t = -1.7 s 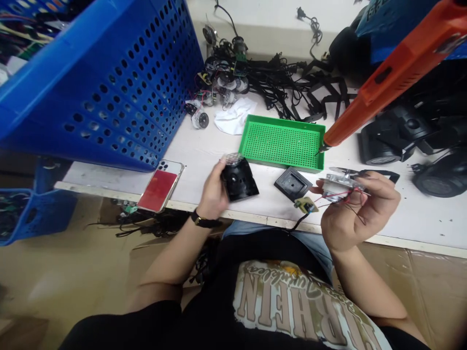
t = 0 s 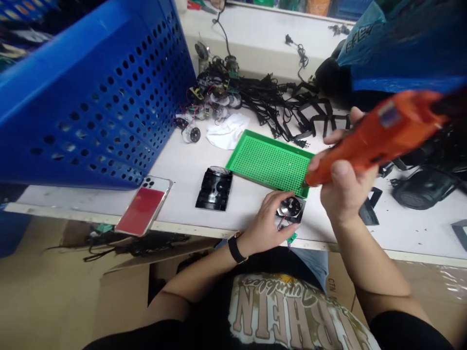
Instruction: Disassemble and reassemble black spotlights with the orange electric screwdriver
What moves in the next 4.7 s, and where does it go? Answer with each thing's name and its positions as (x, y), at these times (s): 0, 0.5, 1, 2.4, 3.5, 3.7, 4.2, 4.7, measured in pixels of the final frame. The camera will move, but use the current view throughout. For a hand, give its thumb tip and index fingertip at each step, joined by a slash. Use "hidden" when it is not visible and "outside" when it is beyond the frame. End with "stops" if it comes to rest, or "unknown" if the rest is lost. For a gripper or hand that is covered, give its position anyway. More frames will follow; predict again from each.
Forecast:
orange electric screwdriver: (376, 138) (383, 204) (369, 210) (405, 212) (419, 213) (426, 202) (432, 151) (422, 174)
black perforated disc: (291, 206) (291, 207) (292, 208) (292, 206) (294, 208) (297, 201) (297, 177) (294, 183)
left hand: (296, 224)/(296, 195) (297, 217)/(296, 198) (297, 217)/(298, 199) (300, 216)/(298, 197) (302, 220)/(300, 197) (303, 212)/(304, 190) (295, 181)/(302, 174) (298, 205)/(298, 192)
right hand: (327, 163)/(344, 128) (360, 196)/(355, 175) (338, 202)/(338, 185) (379, 198)/(361, 207) (355, 199)/(363, 193) (378, 185)/(388, 174) (373, 148)/(376, 143) (349, 185)/(354, 171)

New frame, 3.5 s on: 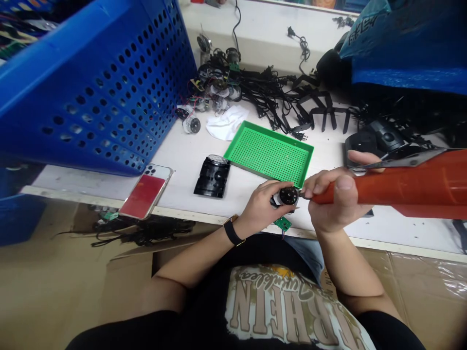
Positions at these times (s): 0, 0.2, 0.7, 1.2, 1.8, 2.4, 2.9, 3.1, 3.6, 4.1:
orange electric screwdriver: (398, 189) (407, 178) (421, 132) (407, 154) (399, 171) (405, 183) (415, 180) (415, 180) (395, 189) (386, 182)
black perforated disc: (288, 195) (291, 188) (294, 167) (290, 171) stops
left hand: (295, 207)/(294, 185) (297, 200)/(298, 178) (292, 171)/(299, 165) (291, 192)/(293, 181) (276, 200)/(291, 189) (285, 202)/(284, 199) (281, 209)/(292, 205) (292, 209)/(298, 204) (296, 209)/(298, 197) (296, 199)/(300, 190)
right hand: (338, 176)/(346, 171) (359, 161)/(370, 151) (360, 129)/(366, 127) (335, 165)/(343, 154) (339, 172)/(346, 162) (346, 182)/(353, 171) (350, 183)/(358, 171) (343, 182)/(350, 169) (332, 183)/(341, 168) (327, 180)/(336, 167)

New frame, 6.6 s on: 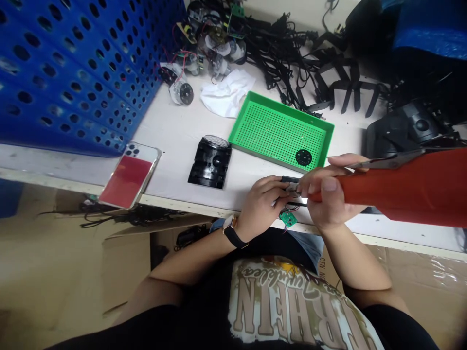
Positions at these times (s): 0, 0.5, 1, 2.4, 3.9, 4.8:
orange electric screwdriver: (405, 189) (407, 186) (409, 183) hidden outside outside
LED and motor module with wired green circuit board: (293, 192) (291, 192) (298, 192) (296, 193) (304, 194) (304, 194)
left hand: (290, 194)/(292, 196) (289, 193)/(293, 195) (291, 193)/(292, 193) (291, 192)/(291, 194) (300, 205)/(310, 201) (299, 208)/(303, 205)

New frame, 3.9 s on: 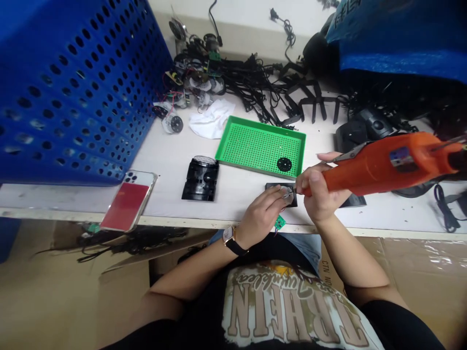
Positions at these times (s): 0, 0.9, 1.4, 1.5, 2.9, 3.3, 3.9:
orange electric screwdriver: (383, 167) (401, 170) (385, 175) (384, 179) (351, 163) (367, 163) (404, 164)
left hand: (283, 206)/(292, 201) (283, 209)/(287, 206) (280, 210)/(287, 207) (279, 211)/(287, 208) (278, 212)/(290, 204) (280, 211)/(288, 202) (279, 204)/(282, 205)
right hand: (310, 172)/(316, 156) (379, 204)/(359, 146) (324, 189)/(346, 145) (338, 188)/(345, 152) (295, 183)/(296, 169) unknown

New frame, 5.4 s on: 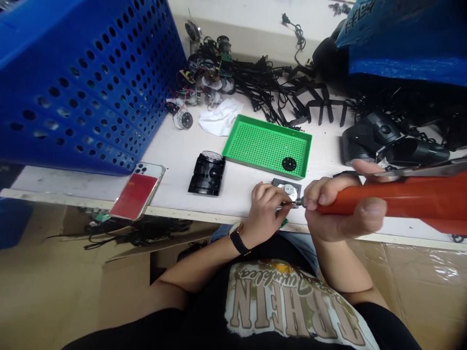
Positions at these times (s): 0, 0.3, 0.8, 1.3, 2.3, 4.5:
orange electric screwdriver: (405, 198) (404, 183) (378, 172) (375, 182) (368, 212) (353, 156)
left hand: (291, 204)/(289, 203) (280, 202)/(281, 202) (282, 207)/(287, 203) (281, 209)/(288, 204) (281, 207)/(280, 207) (277, 209)/(281, 211)
right hand: (377, 199)/(362, 167) (350, 182)/(351, 166) (313, 180)/(314, 164) unknown

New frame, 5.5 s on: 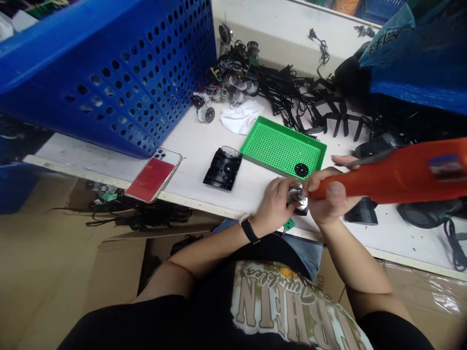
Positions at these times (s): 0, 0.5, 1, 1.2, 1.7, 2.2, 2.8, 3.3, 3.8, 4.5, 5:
orange electric screwdriver: (398, 176) (370, 168) (377, 166) (426, 186) (408, 174) (394, 173) (389, 171) (419, 139) (401, 118) (381, 93) (413, 135)
LED and motor module with wired green circuit board: (298, 197) (297, 198) (299, 198) (300, 197) (298, 197) (302, 198) (301, 198) (284, 203) (282, 203) (301, 198) (300, 197)
left hand: (296, 198)/(298, 185) (296, 198)/(296, 187) (300, 199)/(301, 191) (304, 203)/(303, 189) (301, 196)/(304, 191) (301, 198)/(306, 192) (302, 195)/(304, 191) (283, 207)/(290, 193) (283, 206)/(284, 193) (302, 200)/(304, 194) (302, 200)/(303, 194)
right hand: (330, 182)/(333, 169) (311, 181)/(305, 175) (315, 176)/(307, 168) (373, 182)/(373, 169) (343, 179)/(345, 169) (336, 179)/(332, 174) (339, 176)/(334, 164) (354, 154)/(363, 144) unknown

